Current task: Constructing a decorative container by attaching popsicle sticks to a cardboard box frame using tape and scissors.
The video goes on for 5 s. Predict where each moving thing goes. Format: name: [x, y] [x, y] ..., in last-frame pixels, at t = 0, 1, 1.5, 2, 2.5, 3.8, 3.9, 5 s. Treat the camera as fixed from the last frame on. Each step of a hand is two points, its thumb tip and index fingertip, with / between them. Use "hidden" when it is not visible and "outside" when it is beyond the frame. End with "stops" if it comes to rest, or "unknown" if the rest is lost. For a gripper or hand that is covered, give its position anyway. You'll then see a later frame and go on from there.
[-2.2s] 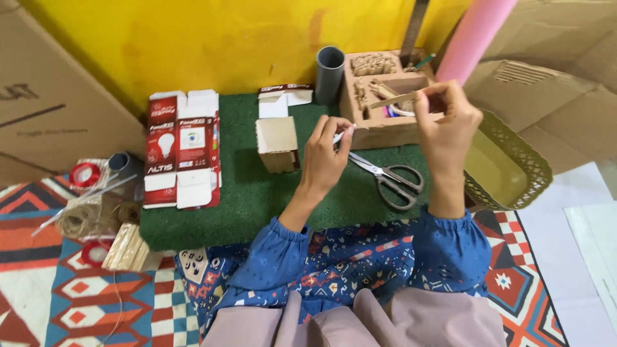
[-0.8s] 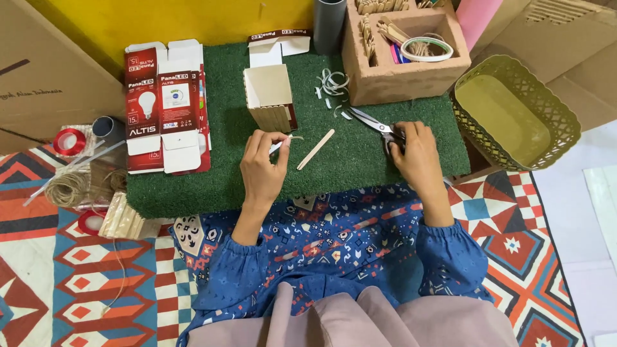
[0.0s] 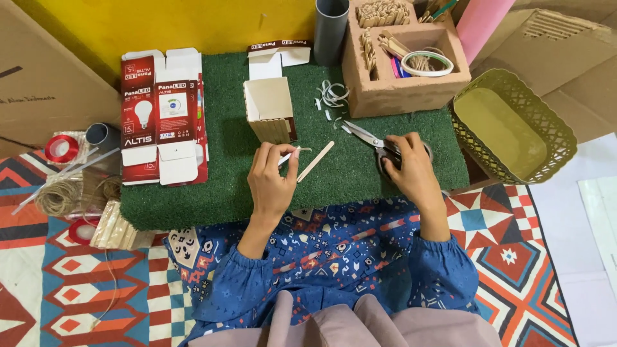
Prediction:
tan wooden popsicle stick: hidden hidden hidden [370, 137] [329, 163] stops
thin white tape roll: [285, 158] [376, 60] [392, 29] [331, 118] [279, 161] [345, 83] [347, 86] [322, 131]
gray-handled scissors: [382, 146] [381, 146] [381, 146] [381, 146] [381, 146] [381, 146] [381, 146] [375, 164]
left hand: [294, 150]/[293, 153] [388, 54]/[382, 54] [404, 23]/[402, 23] [338, 116]/[338, 115] [280, 159]/[283, 158] [358, 75]/[357, 76] [359, 78]/[357, 80] [327, 125]/[326, 129]
right hand: [386, 162]/[389, 140] [394, 68]/[396, 56] [394, 53]/[395, 48] [387, 111]/[392, 100] [338, 148]/[334, 138] [378, 77]/[383, 77] [377, 80]/[384, 77] [367, 188]/[374, 171]

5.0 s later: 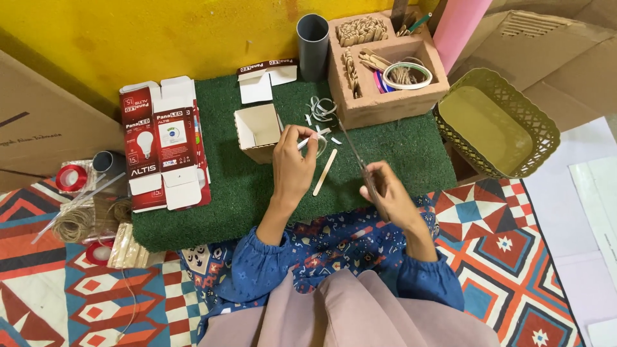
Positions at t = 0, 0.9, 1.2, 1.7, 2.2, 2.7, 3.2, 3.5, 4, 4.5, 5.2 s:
thin white tape roll: [308, 143] [310, 149] [308, 151] [276, 183] [261, 186] [229, 185] stops
gray-handled scissors: [364, 169] [343, 176] [352, 174] [363, 165] [376, 154] [370, 157] stops
small piece of white tape: hidden hidden [340, 132] [342, 137] [354, 137] [352, 140] [347, 143] [324, 174] stops
left hand: [313, 136]/[313, 139] [319, 145]/[318, 148] [316, 146]/[316, 146] [288, 184]/[291, 179] [282, 193]/[282, 184] [247, 187]/[247, 183] [289, 186]/[288, 183] [320, 186]/[320, 177] [319, 188]/[316, 180] [318, 186]/[319, 179] [319, 185]/[320, 184]
right hand: [359, 191]/[365, 174] [334, 192]/[343, 183] [340, 189]/[353, 177] [364, 187]/[377, 164] [387, 172]/[395, 148] [362, 144]/[367, 133] [351, 142]/[352, 141] [328, 172]/[329, 171] [327, 175]/[329, 176] [327, 176]/[327, 177] [325, 175]/[336, 171]

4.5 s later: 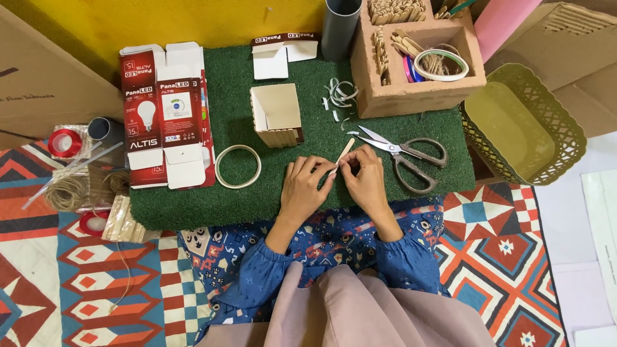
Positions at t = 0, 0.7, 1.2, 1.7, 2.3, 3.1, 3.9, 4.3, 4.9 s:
small piece of white tape: [336, 166] [337, 164] [338, 164] [336, 166] [338, 169] [340, 175] hidden hidden [336, 178]
left hand: [333, 174]/[334, 167] [333, 173]/[334, 172] [334, 176]/[328, 169] [331, 174]/[333, 166] [336, 177]/[339, 171] [334, 183]/[341, 170] [335, 190]/[340, 175] stops
right hand: [342, 164]/[342, 165] [339, 162]/[352, 160] [345, 155]/[356, 145] [342, 155]/[352, 143] [344, 159]/[344, 157] [344, 176]/[342, 174] [342, 179]/[342, 176] [338, 179]/[337, 179] [341, 178]/[341, 183]

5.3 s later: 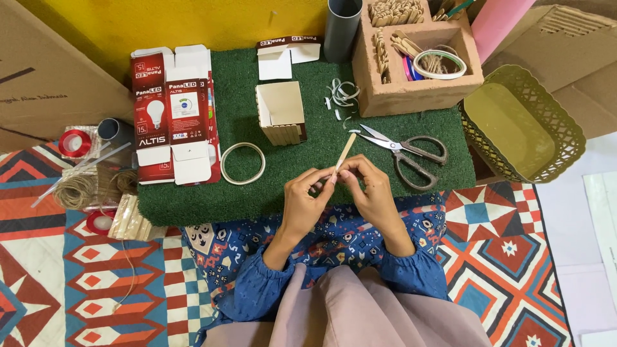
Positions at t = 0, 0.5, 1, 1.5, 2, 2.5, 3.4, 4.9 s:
right hand: [343, 170]/[339, 175] [346, 167]/[363, 163] [343, 168]/[348, 166] [339, 171]/[341, 163] [339, 173]/[340, 168] [341, 173]/[338, 166] [342, 177]/[339, 176] [346, 176]/[345, 179]

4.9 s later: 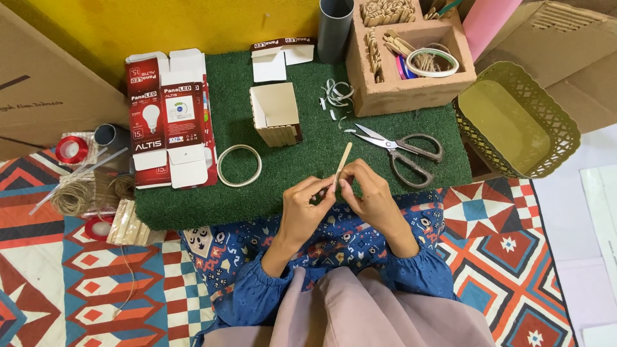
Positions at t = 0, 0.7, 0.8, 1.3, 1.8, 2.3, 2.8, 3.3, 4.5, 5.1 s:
tan wooden popsicle stick: [340, 166] [341, 165] [341, 165] [340, 167] [339, 168] [323, 162] [332, 162] [324, 134] [312, 124] [312, 126]
small box covered with popsicle sticks: [277, 115] [277, 115] [277, 115] [277, 115] [277, 115] [277, 115] [277, 115] [277, 115] [292, 122] [292, 124]
left hand: [333, 188]/[339, 176] [334, 188]/[337, 176] [333, 187]/[336, 175] [331, 188]/[337, 181] [328, 190]/[334, 181] [316, 177]/[321, 168] [317, 177]/[324, 175] [295, 147]/[251, 92] [310, 127]/[281, 111] [311, 130]/[282, 113]
right hand: [341, 177]/[341, 180] [338, 180]/[337, 181] [339, 180]/[338, 181] [339, 182]/[338, 186] [346, 177]/[345, 183] [356, 148]/[347, 143] [324, 171]/[322, 169] [321, 144]/[318, 138] [319, 136]/[316, 125] [318, 136]/[314, 130]

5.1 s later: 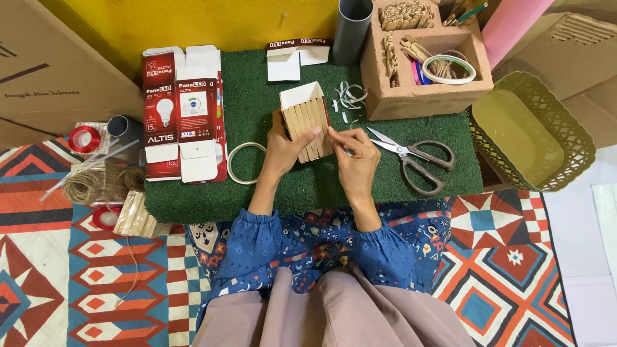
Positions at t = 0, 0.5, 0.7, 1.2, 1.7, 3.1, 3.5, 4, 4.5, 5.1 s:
tan wooden popsicle stick: [326, 125] [324, 125] [324, 127] [326, 128] [327, 128] [328, 127] [328, 129] [328, 134] stops
left hand: [324, 130]/[296, 112] [325, 133]/[295, 111] [325, 134]/[296, 113] [326, 135]/[297, 111] [327, 132]/[297, 108] [330, 143]/[295, 102] [329, 141]/[296, 101] [332, 156]/[297, 101] [319, 166]/[295, 106] [327, 163]/[298, 107]
right hand: [331, 136]/[327, 130] [331, 134]/[328, 128] [328, 138]/[330, 128] [329, 137]/[332, 121] [331, 130]/[315, 96] [335, 127]/[317, 97] [331, 130]/[317, 94] [334, 133]/[309, 90] [328, 141]/[317, 121] [330, 139]/[321, 113]

